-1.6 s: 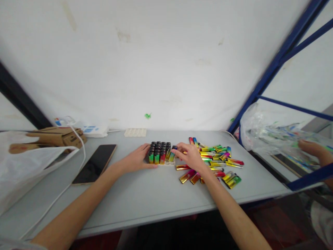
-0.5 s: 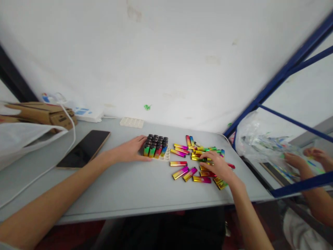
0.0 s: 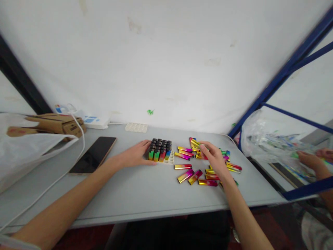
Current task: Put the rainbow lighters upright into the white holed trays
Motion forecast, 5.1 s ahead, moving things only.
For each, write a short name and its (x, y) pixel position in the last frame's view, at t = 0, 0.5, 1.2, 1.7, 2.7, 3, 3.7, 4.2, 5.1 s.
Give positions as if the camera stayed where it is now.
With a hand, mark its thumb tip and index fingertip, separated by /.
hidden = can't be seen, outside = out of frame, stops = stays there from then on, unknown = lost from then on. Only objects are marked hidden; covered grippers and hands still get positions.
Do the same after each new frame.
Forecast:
green and gold lighter: (196, 144) (186, 142) (185, 145) (187, 147) (168, 157) stops
red and gold lighter: (191, 141) (191, 141) (191, 141) (191, 141) (191, 141) (191, 141) (188, 145) (194, 139) (184, 144)
right hand: (200, 146)/(197, 145) (184, 133)/(181, 139) (184, 135)/(183, 150) (184, 137)/(184, 151) (164, 157)/(173, 162) (183, 144)/(185, 150) (187, 144)/(188, 142) (191, 136)/(192, 136) (178, 142)/(180, 150)

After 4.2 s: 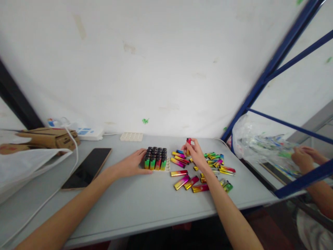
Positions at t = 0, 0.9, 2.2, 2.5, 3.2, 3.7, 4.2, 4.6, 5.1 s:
red and gold lighter: (188, 145) (179, 151) (168, 154) stops
blue and gold lighter: (181, 152) hidden (180, 152) (182, 151) (186, 147) (185, 153) (184, 154) (178, 151) (173, 153)
right hand: (185, 142)/(186, 142) (173, 149)/(176, 157) (179, 155)/(178, 151) (181, 153)/(180, 150) (184, 145)/(183, 145) (178, 149)/(185, 158) (177, 151)/(182, 159) (174, 151)/(177, 158) (170, 154)/(173, 161)

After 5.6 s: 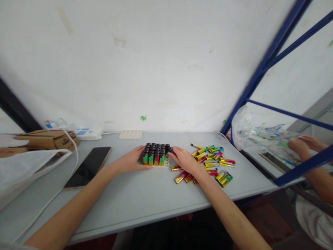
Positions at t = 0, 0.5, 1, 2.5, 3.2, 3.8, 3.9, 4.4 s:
pink and gold lighter: hidden hidden (176, 157) (181, 150) (181, 149) (170, 157) stops
right hand: (168, 153)/(170, 155) (168, 156)/(170, 158) (174, 156)/(175, 153) (180, 140)/(178, 148) (180, 139)/(180, 154) (169, 150)/(172, 155) (169, 150)/(171, 155) (174, 147)/(175, 153)

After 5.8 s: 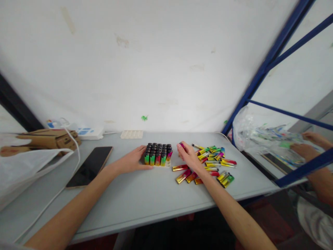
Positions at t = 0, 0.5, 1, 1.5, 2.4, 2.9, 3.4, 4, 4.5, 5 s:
pink and gold lighter: (183, 147) (182, 149) (173, 159) (170, 158) (169, 158) (169, 158) (169, 158) (169, 158) (169, 158) hidden
red and gold lighter: hidden hidden hidden hidden (182, 147) (183, 151) (184, 151) (183, 150) (172, 159) (169, 160)
right hand: (176, 145)/(180, 152) (175, 147)/(181, 154) (170, 153)/(180, 161) (166, 160)/(172, 162) (182, 144)/(178, 147) (178, 145)/(182, 153) (181, 141)/(184, 155) (184, 141)/(177, 152) (171, 155)/(176, 161) (167, 160)/(169, 160)

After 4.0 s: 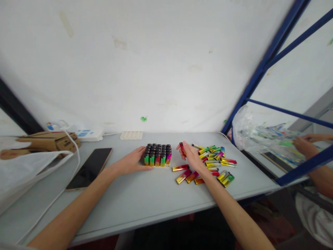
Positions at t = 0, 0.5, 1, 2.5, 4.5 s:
white holed tray with rows of lighters: (158, 161) (158, 161) (158, 161) (165, 139) (165, 139)
white holed tray: (131, 135) (131, 135) (131, 135) (148, 149) (172, 159)
red and gold lighter: (183, 151) (172, 160) (169, 161) (173, 139) (173, 139)
left hand: (152, 169)/(154, 150) (152, 169)/(155, 150) (152, 169)/(154, 150) (141, 157)/(143, 153) (164, 168)/(162, 153)
right hand: (183, 142)/(177, 152) (171, 155)/(175, 162) (166, 161)/(169, 161) (191, 151)/(194, 146) unknown

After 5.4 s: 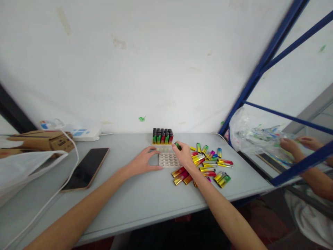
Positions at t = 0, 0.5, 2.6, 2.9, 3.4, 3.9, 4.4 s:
green and gold lighter: (178, 147) (171, 147) (163, 149) stops
rainbow metallic lighter: hidden hidden hidden (178, 145) (172, 152) (165, 152) (164, 153)

